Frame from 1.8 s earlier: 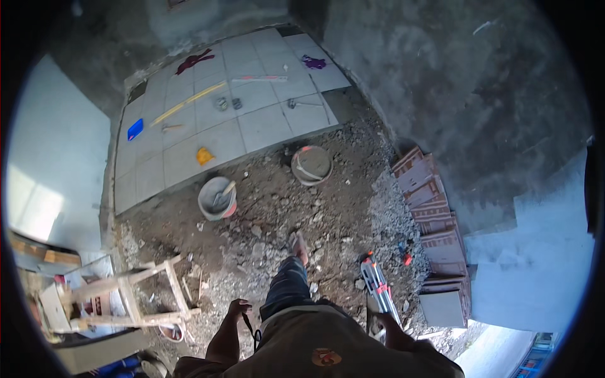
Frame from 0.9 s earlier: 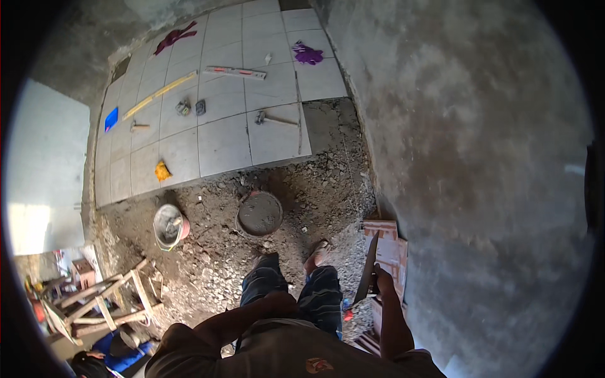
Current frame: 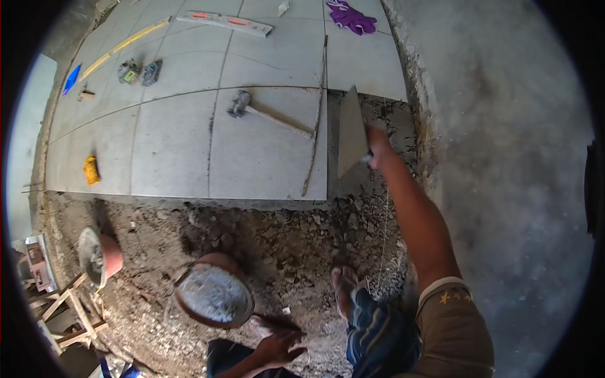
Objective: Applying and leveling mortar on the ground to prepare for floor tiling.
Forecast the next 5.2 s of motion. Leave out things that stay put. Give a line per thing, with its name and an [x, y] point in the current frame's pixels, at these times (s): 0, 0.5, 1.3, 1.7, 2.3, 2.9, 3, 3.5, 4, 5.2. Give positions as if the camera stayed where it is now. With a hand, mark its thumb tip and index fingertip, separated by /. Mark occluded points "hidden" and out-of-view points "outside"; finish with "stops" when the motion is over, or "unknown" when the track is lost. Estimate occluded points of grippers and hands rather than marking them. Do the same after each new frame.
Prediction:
rectangular mortar trowel: [353, 134] [333, 128] [346, 198] [331, 161] [330, 133] [339, 134] [344, 140] [373, 185] [391, 154] [360, 205]
left hand: [307, 351]/[305, 335] [282, 330]/[279, 312] [273, 333]/[270, 314] [273, 323]/[268, 305] [277, 314]/[275, 294] [268, 320]/[265, 301] [267, 316]/[265, 298] [268, 321]/[268, 302] [277, 316]/[273, 297] [272, 314]/[272, 295]
right hand: [361, 122]/[351, 129] [342, 114]/[336, 123] [357, 196]/[349, 202] [340, 156]/[336, 169] [338, 127]/[341, 132] [348, 125]/[347, 137] [352, 133]/[354, 142] [385, 183]/[374, 184] [394, 154]/[397, 155] [366, 208]/[371, 204]

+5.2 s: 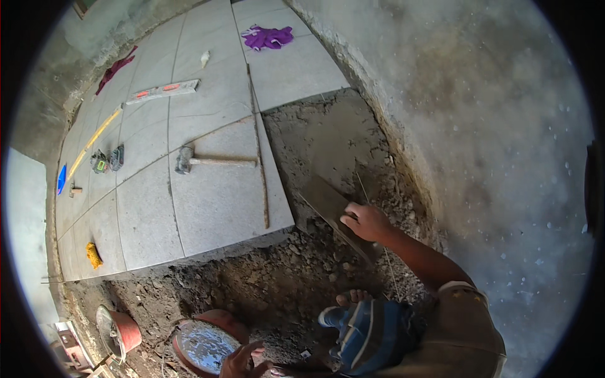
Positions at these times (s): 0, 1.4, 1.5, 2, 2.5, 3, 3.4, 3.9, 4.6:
rectangular mortar trowel: [338, 215] [366, 113] [368, 114] [383, 165] [359, 168] [388, 184] [366, 136] [335, 180] [289, 152]
left hand: [266, 362]/[259, 342] [261, 372]/[248, 358] [260, 371]/[246, 357] [262, 367]/[252, 351] [249, 365]/[239, 349] [249, 372]/[242, 356] [249, 374]/[240, 358] [256, 362]/[246, 344] [254, 363]/[243, 346]
right hand: [345, 216]/[352, 210] [360, 102]/[374, 106] [362, 102]/[375, 106] [379, 156]/[388, 153] [361, 168]/[369, 164] [385, 178]/[392, 172] [362, 130]/[372, 132] [336, 182]/[340, 175] [291, 145]/[293, 153]

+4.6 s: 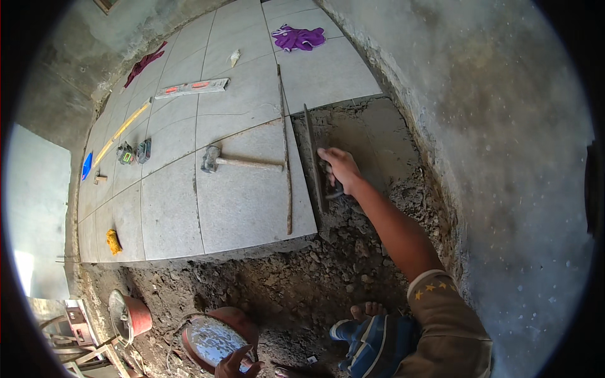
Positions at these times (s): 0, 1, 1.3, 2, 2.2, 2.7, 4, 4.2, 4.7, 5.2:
rectangular mortar trowel: [317, 159] [377, 196] [391, 195] [378, 243] [383, 213] [362, 230] [350, 167] [337, 168] [362, 237] [366, 258]
left hand: [259, 364]/[250, 346] [255, 368]/[247, 352] [255, 368]/[249, 352] [257, 364]/[250, 346] [256, 365]/[247, 347] [257, 365]/[252, 347] [258, 368]/[248, 350] [258, 370]/[244, 352] outside/[220, 360] outside/[227, 365]
right hand: [320, 152]/[321, 160] [387, 183]/[385, 195] [402, 184]/[400, 197] [385, 245]/[393, 238] [389, 221]/[394, 212] [370, 227]/[377, 222] [352, 160]/[355, 155] [336, 157]/[339, 159] [364, 239]/[371, 233] [370, 250]/[375, 246]

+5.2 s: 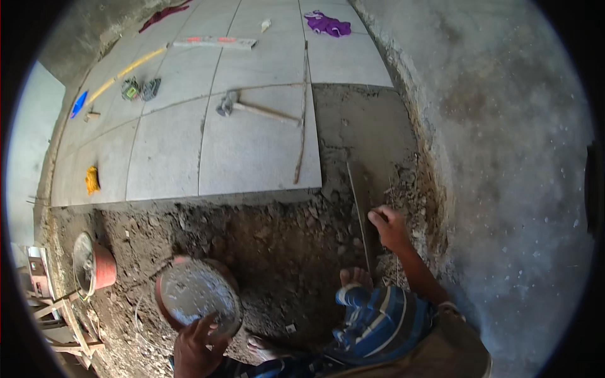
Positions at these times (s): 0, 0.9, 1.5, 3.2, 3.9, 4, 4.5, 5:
rectangular mortar trowel: [364, 217] [381, 171] [414, 241] [224, 292] [354, 201] [361, 186] [360, 161] [374, 137]
red bucket of wet mortar: [198, 297] [198, 297] [198, 297] [232, 277] [192, 303] stops
left hand: [223, 340]/[214, 315] [235, 325]/[226, 302] [254, 316]/[250, 295] [162, 310]/[173, 308] [255, 289]/[254, 272] [337, 270]/[342, 255] [411, 245]/[415, 233] [410, 252]/[414, 238]
right hand: [370, 208]/[373, 209] [376, 158]/[383, 159] [414, 242]/[421, 239] [239, 300]/[234, 282] [365, 210]/[370, 198] [373, 191]/[375, 189] [367, 153]/[368, 157] [369, 124]/[376, 125]

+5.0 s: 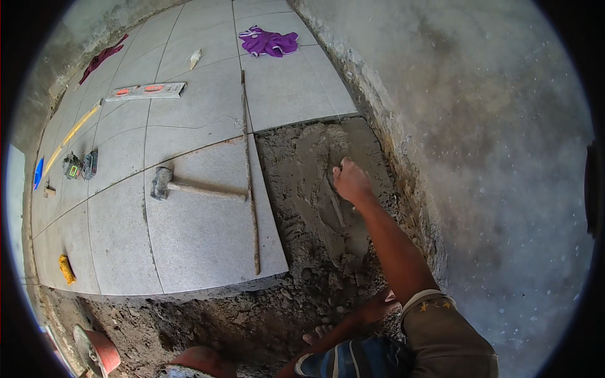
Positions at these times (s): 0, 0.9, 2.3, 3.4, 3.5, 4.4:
rectangular mortar trowel: [342, 184] [347, 177] [352, 173] [331, 220] [337, 236] [217, 372]
red bucket of wet mortar: [199, 366] [199, 366] [199, 366] [199, 366] [199, 366] [227, 342]
left hand: [401, 302]/[403, 284] [397, 307]/[395, 285] [371, 327]/[371, 308] [343, 338]/[351, 323] [339, 341]/[347, 326] outside
right hand: [334, 170]/[342, 168] [338, 158]/[346, 158] [352, 159]/[357, 160] [335, 211]/[337, 208] [344, 222]/[340, 221] [238, 376]/[229, 366]

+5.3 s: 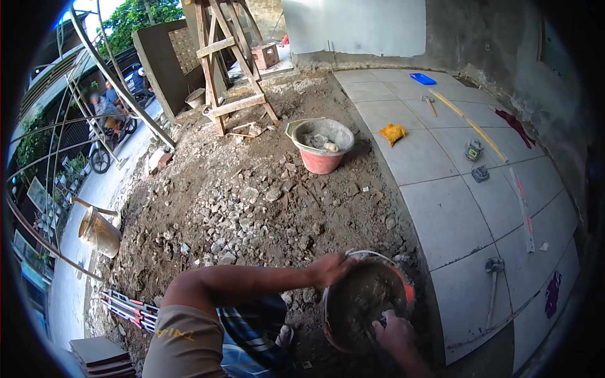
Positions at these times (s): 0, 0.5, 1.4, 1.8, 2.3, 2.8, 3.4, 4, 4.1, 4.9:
rectangular mortar trowel: [380, 323] [389, 332] outside outside [477, 369] [468, 377] [476, 362] outside outside [383, 323]
red bucket of wet mortar: [367, 304] [348, 296] [302, 266] [300, 263] [294, 262] [296, 261] [299, 261] [301, 266] [304, 274] [353, 306]
left hand: [357, 258]/[343, 269] [332, 243]/[315, 256] [310, 222]/[301, 234] [306, 222]/[305, 230] [305, 220]/[301, 225] [312, 222]/[315, 228] [314, 221]/[317, 229] [312, 225]/[317, 232] [313, 228]/[312, 236] [353, 255]/[339, 272]
right hand: [374, 326]/[387, 318] [387, 343]/[399, 334] outside outside [474, 377]/[477, 377] [477, 371]/[477, 371] [489, 354]/[485, 359] outside outside [384, 328]/[391, 325]

